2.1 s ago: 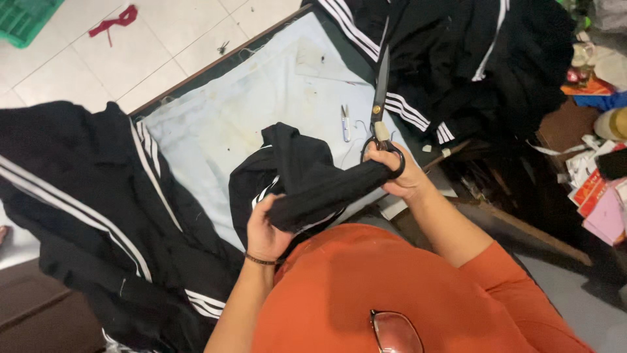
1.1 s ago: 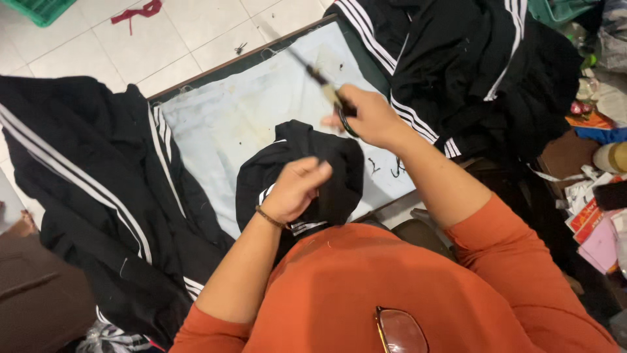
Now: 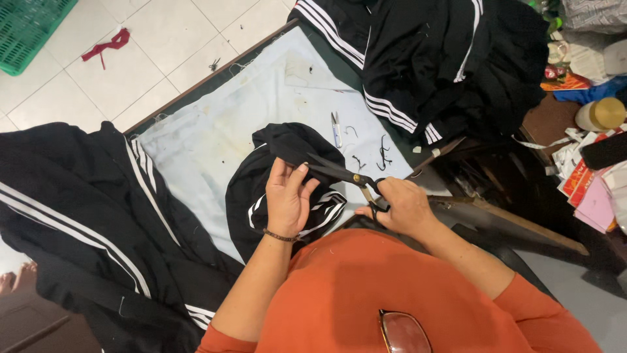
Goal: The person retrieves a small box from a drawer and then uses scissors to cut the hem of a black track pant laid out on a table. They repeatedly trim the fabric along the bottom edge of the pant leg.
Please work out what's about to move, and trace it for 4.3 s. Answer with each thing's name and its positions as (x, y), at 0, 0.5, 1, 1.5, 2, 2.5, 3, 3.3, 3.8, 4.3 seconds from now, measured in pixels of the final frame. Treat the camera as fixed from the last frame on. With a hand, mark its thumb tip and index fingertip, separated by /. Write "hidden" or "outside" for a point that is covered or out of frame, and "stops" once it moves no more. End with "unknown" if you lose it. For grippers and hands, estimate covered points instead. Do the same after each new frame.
large black tailor's scissors: (357, 178) (356, 178) (359, 140) (339, 101) (377, 163) (380, 182) (380, 186) (380, 187) (371, 132) (387, 105)
left hand: (305, 170)/(293, 149) (315, 171)/(301, 151) (318, 197)/(319, 185) (322, 201)/(318, 183) (317, 167)/(318, 162) (334, 169)/(334, 163) (336, 172)/(337, 167) (338, 176)/(337, 170) (335, 231)/(333, 228) (331, 223)/(323, 203)
right hand: (358, 212)/(384, 199) (360, 213)/(386, 201) (346, 179)/(354, 170) (324, 139)/(332, 131) (370, 201)/(393, 185) (379, 218)/(403, 206) (382, 220)/(406, 218) (380, 221)/(405, 219) (349, 166)/(357, 159) (356, 143)/(366, 132)

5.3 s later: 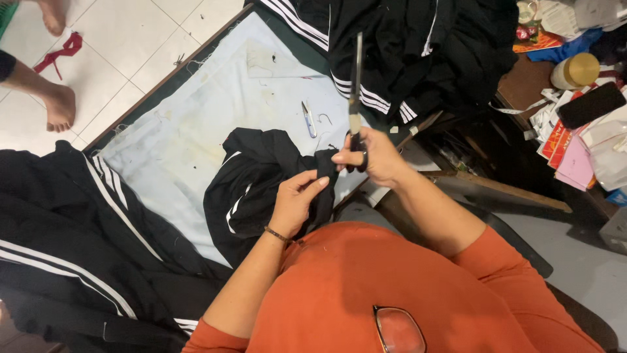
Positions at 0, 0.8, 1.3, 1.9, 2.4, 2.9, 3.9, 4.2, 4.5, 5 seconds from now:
large black tailor's scissors: (355, 101) (292, 80) (307, 139) (340, 174) (349, 171) (351, 173) stops
black track pants with white stripes: (265, 188) (259, 201) (250, 196) (257, 192) stops
left hand: (327, 181)/(326, 174) (298, 206)/(303, 210) (252, 181)/(232, 162) (287, 170)/(275, 156) (295, 166)/(277, 149) (302, 165)/(282, 147) (314, 173)/(294, 152) (317, 175)/(297, 156) (323, 180)/(300, 158) (329, 186)/(309, 165)
right hand: (332, 160)/(344, 148) (289, 119)/(294, 105) (308, 181)/(314, 167) (349, 206)/(372, 190) (358, 199)/(379, 190) (353, 205)/(379, 195) (349, 209)/(376, 198) (350, 211)/(378, 203) stops

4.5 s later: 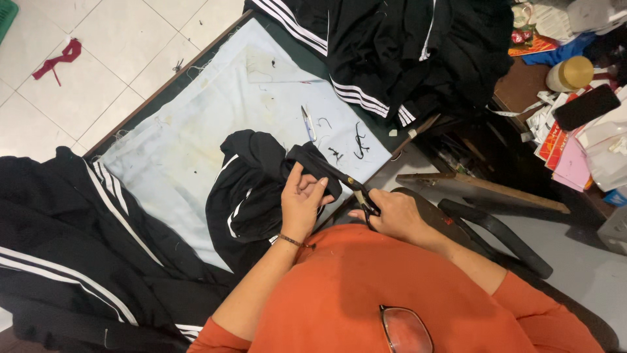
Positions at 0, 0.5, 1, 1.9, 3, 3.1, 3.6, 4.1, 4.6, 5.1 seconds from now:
large black tailor's scissors: (351, 181) (351, 181) (354, 135) (348, 150) stops
black track pants with white stripes: (261, 193) (261, 194) (249, 192) (241, 221) outside outside outside outside outside outside
left hand: (323, 184)/(300, 162) (329, 189)/(309, 169) (194, 176)/(167, 167) (281, 291)/(291, 268) unknown
right hand: (353, 216)/(377, 209) (352, 214)/(374, 208) (352, 163)/(366, 155) (188, 103)/(180, 85) outside outside outside outside outside outside

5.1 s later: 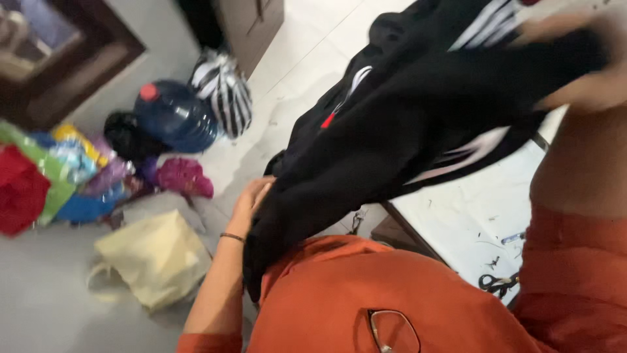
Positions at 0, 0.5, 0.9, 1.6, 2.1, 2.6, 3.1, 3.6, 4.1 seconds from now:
black track pants with white stripes: (402, 132) (397, 148) (393, 171) (410, 186) (398, 106) (431, 95) (463, 69) stops
black track pants with white stripes: (614, 293) (614, 293) (614, 293) (614, 293) (614, 293) (614, 293) (614, 293) (614, 293) outside
left hand: (269, 187)/(273, 182) (401, 106)/(410, 72) (410, 127)/(413, 120) (360, 228)/(362, 152) (371, 170)/(358, 128) (395, 188)/(403, 160) (389, 187)/(394, 168) (423, 195)/(431, 178) (533, 222)/(544, 196)
right hand: (526, 133)/(490, 103) (444, 152)/(431, 134) (440, 176)/(423, 164) (435, 203)/(427, 180) (560, 55)/(560, 33) (483, 266)/(486, 264) outside outside outside

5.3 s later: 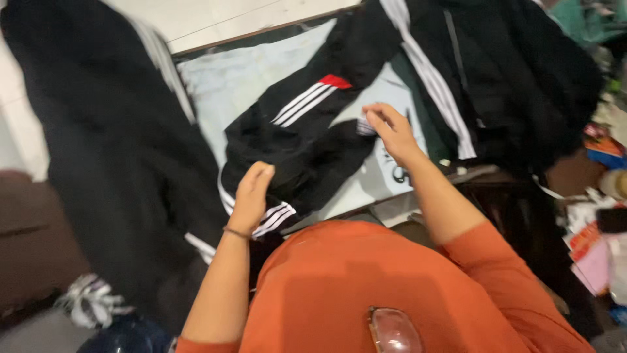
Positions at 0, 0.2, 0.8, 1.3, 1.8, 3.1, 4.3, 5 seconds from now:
large black tailor's scissors: (401, 169) (401, 169) (406, 154) (332, 129) (340, 105) (344, 171) (373, 121) (346, 171)
left hand: (269, 166)/(276, 166) (276, 168)/(278, 165) (285, 172)/(284, 158) (308, 176)/(312, 159) (290, 166)/(290, 159) (290, 159)/(291, 152) (281, 159)/(286, 152) (297, 164)/(291, 151)
right hand: (369, 115)/(370, 112) (408, 138)/(412, 140) (395, 173)/(397, 172) (318, 176)/(331, 163) (326, 155)/(343, 144) (350, 204)/(370, 191) (351, 150)/(369, 149) (350, 209)/(373, 193)

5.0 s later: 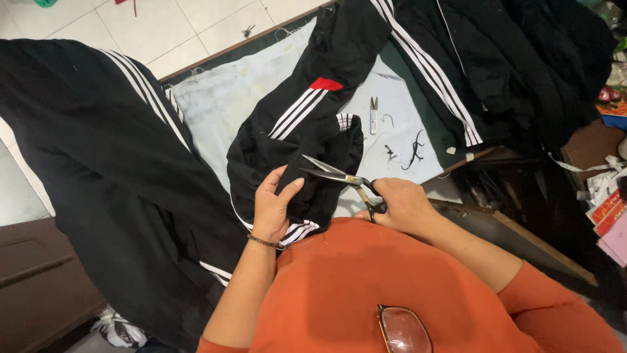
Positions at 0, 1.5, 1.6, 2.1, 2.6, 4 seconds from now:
large black tailor's scissors: (351, 179) (335, 179) (334, 178) (329, 174) (328, 175) (332, 135)
left hand: (300, 181)/(292, 166) (266, 169)/(268, 168) (265, 168)/(268, 168) (266, 166)/(268, 166) (264, 164)/(268, 165) (297, 194)/(295, 178)
right hand: (359, 218)/(381, 199) (361, 199)/(369, 185) (359, 199)/(368, 184) (354, 193)/(365, 181) (349, 199)/(365, 186) (312, 177)/(325, 163)

